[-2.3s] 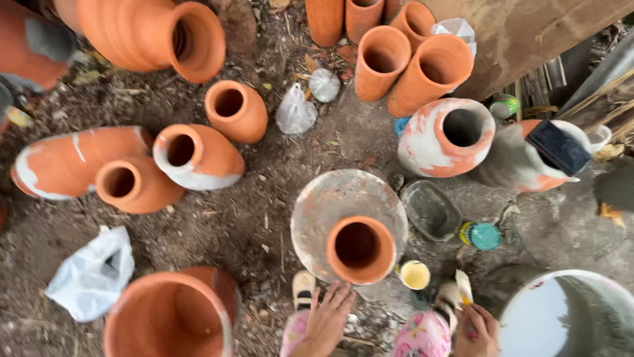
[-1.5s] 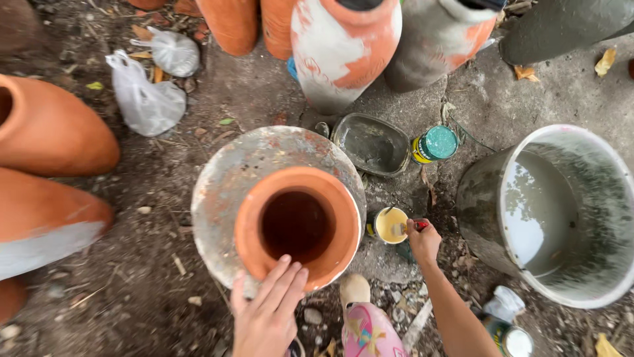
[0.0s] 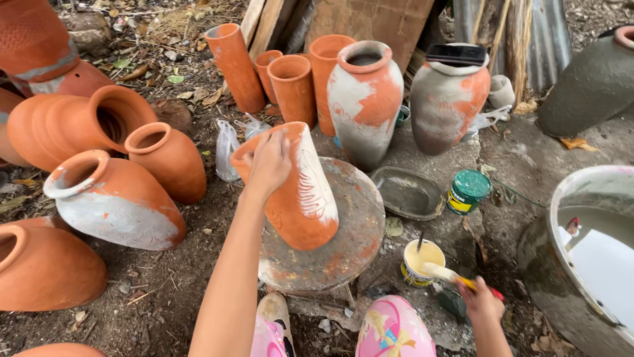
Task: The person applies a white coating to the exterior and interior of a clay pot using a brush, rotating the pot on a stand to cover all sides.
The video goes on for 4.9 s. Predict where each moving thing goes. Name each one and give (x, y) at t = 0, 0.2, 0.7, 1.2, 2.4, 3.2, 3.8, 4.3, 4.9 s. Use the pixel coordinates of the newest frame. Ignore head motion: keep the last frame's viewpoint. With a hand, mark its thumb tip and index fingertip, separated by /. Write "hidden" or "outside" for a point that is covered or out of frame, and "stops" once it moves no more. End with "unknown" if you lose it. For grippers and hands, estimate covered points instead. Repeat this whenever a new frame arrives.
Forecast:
cylindrical carved clay pot: (295, 188) (303, 182) (325, 198) (324, 200) (321, 200) (316, 195) (311, 192) (305, 197) (321, 196)
paintbrush with yellow and red handle: (462, 282) (491, 287) (394, 202) (360, 243) (357, 239) (382, 249) (364, 241) (386, 230) (379, 168)
left hand: (286, 140)/(285, 133) (282, 149)/(283, 151) (309, 155)/(312, 155) (312, 159)/(313, 159) (298, 168)/(301, 167) (290, 162)/(293, 161) (281, 161)/(284, 161) (259, 168)/(263, 166) (294, 170)/(297, 167)
right hand: (481, 273)/(476, 278) (515, 277)/(497, 279) (399, 216)/(405, 209) (368, 256)/(360, 252) (358, 250)/(361, 239) (391, 246)/(397, 242) (366, 251)/(368, 240) (392, 232)/(396, 228) (388, 166)/(393, 168)

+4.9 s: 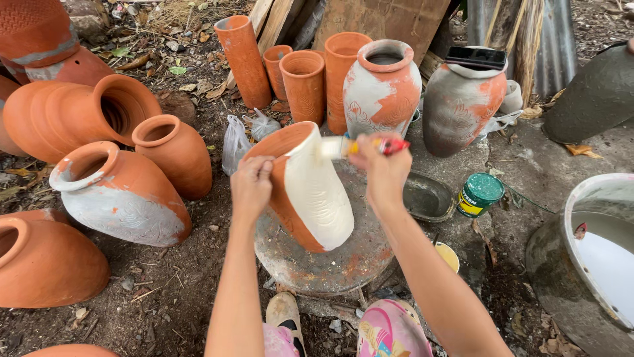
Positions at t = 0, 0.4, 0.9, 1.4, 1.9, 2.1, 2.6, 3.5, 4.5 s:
cylindrical carved clay pot: (305, 186) (305, 189) (325, 200) (337, 210) (314, 210) (322, 201) (315, 183) (292, 184) (306, 186)
paintbrush with yellow and red handle: (357, 148) (391, 229) (403, 241) (412, 239) (396, 221) (394, 237) (390, 232) (322, 190) (353, 165)
left hand: (268, 162)/(272, 158) (286, 161)/(289, 160) (327, 186)/(328, 189) (328, 216)/(333, 208) (321, 216)/(332, 205) (310, 214)/(321, 205) (294, 157)/(298, 148) (260, 166)/(267, 156) (276, 165)/(288, 149)
right hand: (366, 144)/(372, 146) (398, 218)/(403, 218) (412, 229)/(416, 230) (426, 237)/(429, 237) (408, 220)/(407, 222) (404, 229)/(409, 230) (397, 221)/(402, 223) (335, 207)/(329, 199) (357, 188)/(356, 181)

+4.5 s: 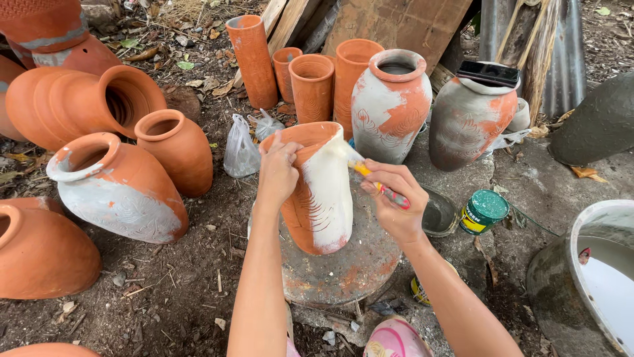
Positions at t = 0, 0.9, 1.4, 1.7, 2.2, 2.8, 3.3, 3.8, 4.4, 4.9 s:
cylindrical carved clay pot: (314, 188) (318, 184) (339, 186) (349, 189) (346, 203) (332, 194) (330, 194) (321, 190) stops
paintbrush with yellow and red handle: (366, 172) (422, 243) (444, 277) (472, 283) (455, 277) (451, 287) (466, 237) (360, 225) (352, 255) (347, 252)
left hand: (286, 165)/(300, 151) (304, 178)/(314, 164) (355, 199)/(352, 198) (332, 200)/(339, 198) (361, 214)/(370, 209) (326, 159)/(324, 162) (326, 145)/(330, 142) (305, 144)/(316, 135) (318, 136)/(322, 134) (321, 139)/(324, 137)
right hand: (368, 195)/(367, 187) (430, 254)/(429, 247) (437, 275)/(445, 273) (477, 277)/(480, 280) (449, 276)/(452, 273) (449, 286)/(456, 284) (484, 246)/(485, 242) (371, 242)/(364, 238) (367, 266)/(354, 267) (358, 255)/(348, 254)

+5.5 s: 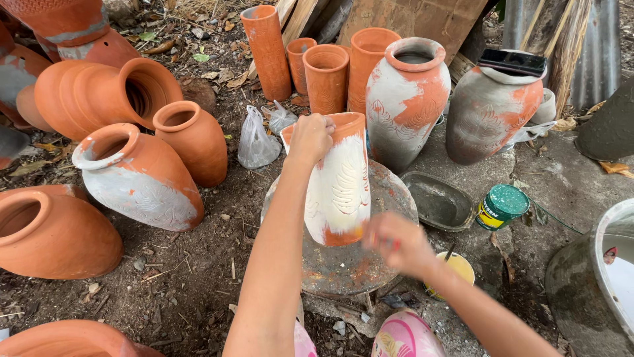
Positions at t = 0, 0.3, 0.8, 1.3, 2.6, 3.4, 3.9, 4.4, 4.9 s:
cylindrical carved clay pot: (332, 180) (332, 180) (325, 183) (322, 184) (329, 172) (331, 168) (331, 167) (322, 172) (324, 170)
paintbrush with yellow and red handle: (367, 230) (374, 205) (377, 168) (394, 177) (368, 227) (414, 208) (356, 261) (345, 263) (353, 253)
left hand: (327, 130)/(330, 129) (323, 135)/(328, 130) (294, 148)/(307, 137) (295, 144)/(305, 140) (334, 123)/(329, 126) (333, 119)/(328, 126) (332, 119)/(332, 118) (309, 119)/(311, 120) (314, 119)/(317, 123)
right hand: (377, 239)/(372, 242) (380, 217)/(377, 213) (384, 181)/(386, 172) (399, 181)/(403, 175) (368, 240)/(367, 235) (416, 210)/(422, 203) (364, 278)/(350, 270) (359, 276)/(333, 268) (359, 262)/(347, 251)

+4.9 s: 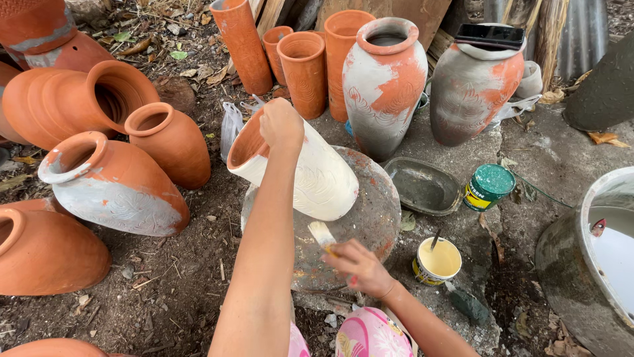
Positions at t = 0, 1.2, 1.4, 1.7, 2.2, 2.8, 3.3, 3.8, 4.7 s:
cylindrical carved clay pot: (300, 167) (304, 165) (301, 164) (300, 166) (314, 167) (314, 173) (301, 170) (302, 173) (295, 177)
paintbrush with yellow and red handle: (332, 252) (362, 229) (396, 203) (357, 241) (348, 255) (345, 245) (334, 268) (337, 252) (347, 176)
left hand: (285, 114)/(289, 118) (295, 110)/(290, 114) (286, 111)/(281, 115) (282, 113)/(282, 117) (313, 111)/(313, 115) (308, 123)/(314, 121) (268, 131)/(284, 116) (277, 128)/(286, 119) (262, 135)/(271, 130)
right hand: (339, 261)/(325, 250) (371, 237)/(373, 232) (399, 210)/(402, 204) (365, 249)/(367, 242) (357, 264)/(356, 270) (357, 251)/(354, 254) (352, 276)/(339, 274) (352, 267)/(339, 262) (353, 192)/(358, 184)

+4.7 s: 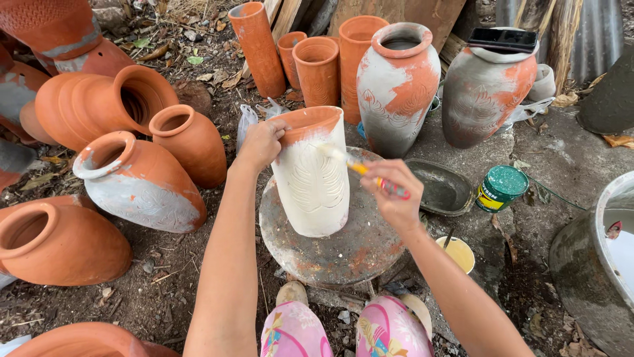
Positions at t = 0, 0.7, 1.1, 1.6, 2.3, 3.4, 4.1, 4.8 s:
cylindrical carved clay pot: (310, 173) (308, 172) (309, 174) (315, 174) (308, 173) (313, 170) (329, 169) (343, 185)
paintbrush with yellow and red handle: (361, 170) (359, 207) (362, 160) (384, 140) (356, 143) (418, 221) (472, 256) (452, 268)
left hand: (280, 133)/(287, 128) (277, 133)/(285, 128) (279, 136)/(287, 131) (287, 136)/(296, 134) (274, 138)/(283, 135) (280, 141)/(284, 139) (341, 180)/(336, 181) (317, 204)/(338, 197)
right hand: (366, 184)/(371, 176) (366, 219)/(366, 215) (367, 178)/(369, 171) (392, 144)/(400, 138) (359, 156)/(365, 151) (427, 222)/(430, 219) (476, 250)/(481, 254) (453, 271)/(447, 265)

